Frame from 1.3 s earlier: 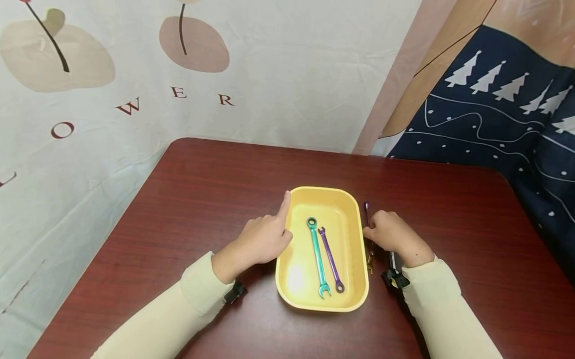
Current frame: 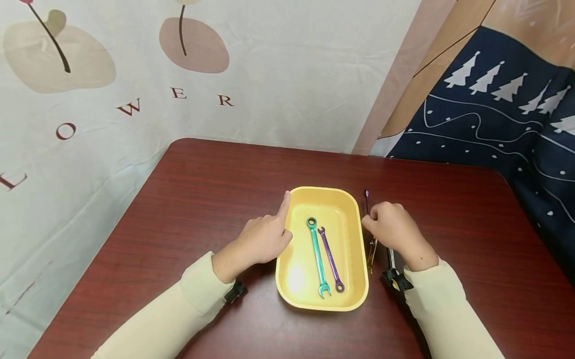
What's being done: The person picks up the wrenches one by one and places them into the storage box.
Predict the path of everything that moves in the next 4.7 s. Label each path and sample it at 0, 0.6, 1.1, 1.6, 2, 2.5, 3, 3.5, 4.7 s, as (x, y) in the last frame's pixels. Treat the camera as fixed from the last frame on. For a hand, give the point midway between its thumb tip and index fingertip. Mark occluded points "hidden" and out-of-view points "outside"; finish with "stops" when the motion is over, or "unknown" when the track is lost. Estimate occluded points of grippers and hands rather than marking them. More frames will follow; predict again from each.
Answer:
pinkish-purple ratchet wrench: (368, 220) (365, 217) (360, 220) (346, 227) (335, 232) (325, 240) (319, 249) (319, 250) (315, 256)
right hand: (368, 224) (363, 223) (356, 227) (345, 233) (334, 239) (322, 248) (316, 256) (316, 257) (315, 265)

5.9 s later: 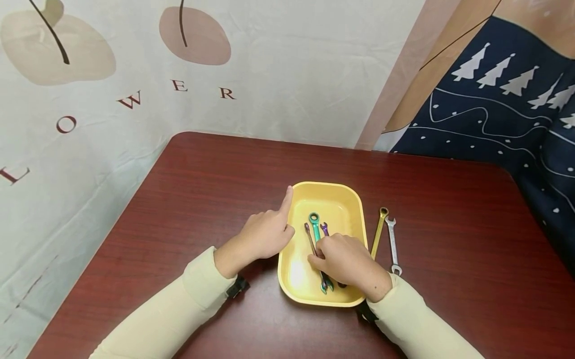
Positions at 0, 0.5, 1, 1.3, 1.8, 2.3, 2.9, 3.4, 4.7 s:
right hand: (313, 263) (309, 258) (323, 247) (340, 237) (371, 225) (378, 230) (374, 237) (373, 239) (370, 240)

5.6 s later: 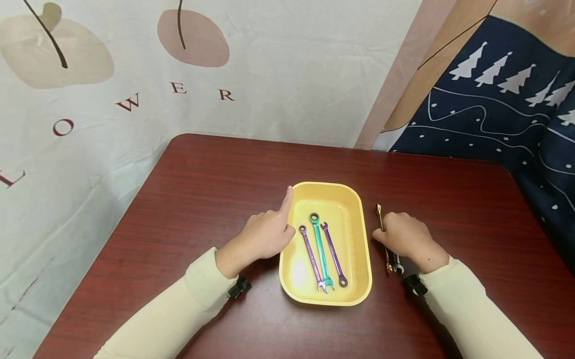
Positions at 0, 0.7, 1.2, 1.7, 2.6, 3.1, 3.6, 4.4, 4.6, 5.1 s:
gold ratchet wrench: (385, 239) (373, 228) (354, 226) (342, 224) (321, 223) (312, 230) (306, 235) (304, 240) (301, 241) (296, 242)
right hand: (377, 237) (366, 228) (348, 225) (336, 224) (313, 221) (303, 227) (298, 231) (296, 238) (297, 236) (303, 228)

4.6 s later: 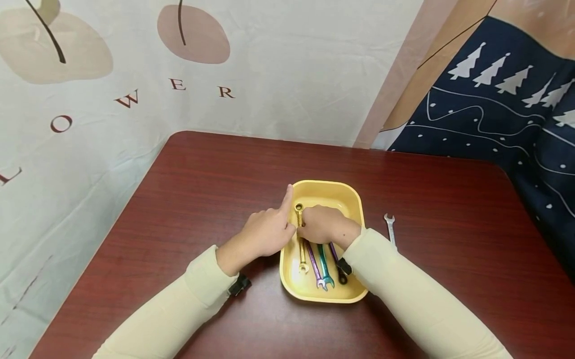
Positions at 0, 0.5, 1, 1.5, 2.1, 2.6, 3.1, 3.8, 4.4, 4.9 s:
right hand: (297, 234) (303, 226) (310, 220) (311, 221) (321, 217) (332, 213) (343, 212) (374, 217) (383, 226) (387, 236)

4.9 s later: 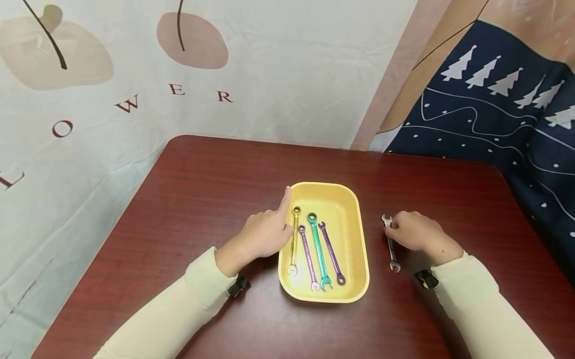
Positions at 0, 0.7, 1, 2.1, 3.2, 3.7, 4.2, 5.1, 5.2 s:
silver open-end wrench: (391, 243) (391, 244) (390, 243) (390, 244) (396, 243) (395, 240) (393, 237) (385, 227) (382, 226)
right hand: (385, 237) (384, 240) (383, 240) (382, 241) (389, 240) (389, 239) (386, 235) (378, 226) (376, 225)

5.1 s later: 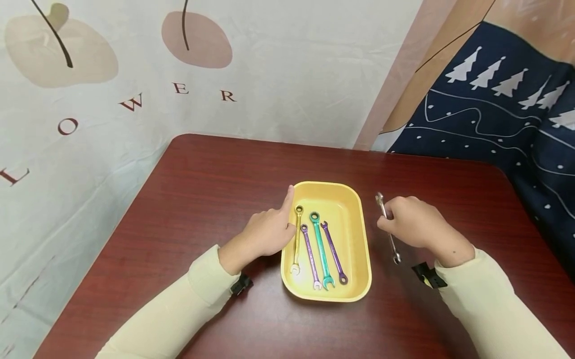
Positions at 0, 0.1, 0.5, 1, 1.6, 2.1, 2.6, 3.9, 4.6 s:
silver open-end wrench: (388, 227) (385, 226) (372, 222) (356, 219) (333, 220) (322, 224) (317, 227) (315, 229) (313, 235)
right hand: (381, 226) (379, 225) (366, 220) (347, 218) (323, 220) (314, 222) (311, 224) (306, 226) (304, 233)

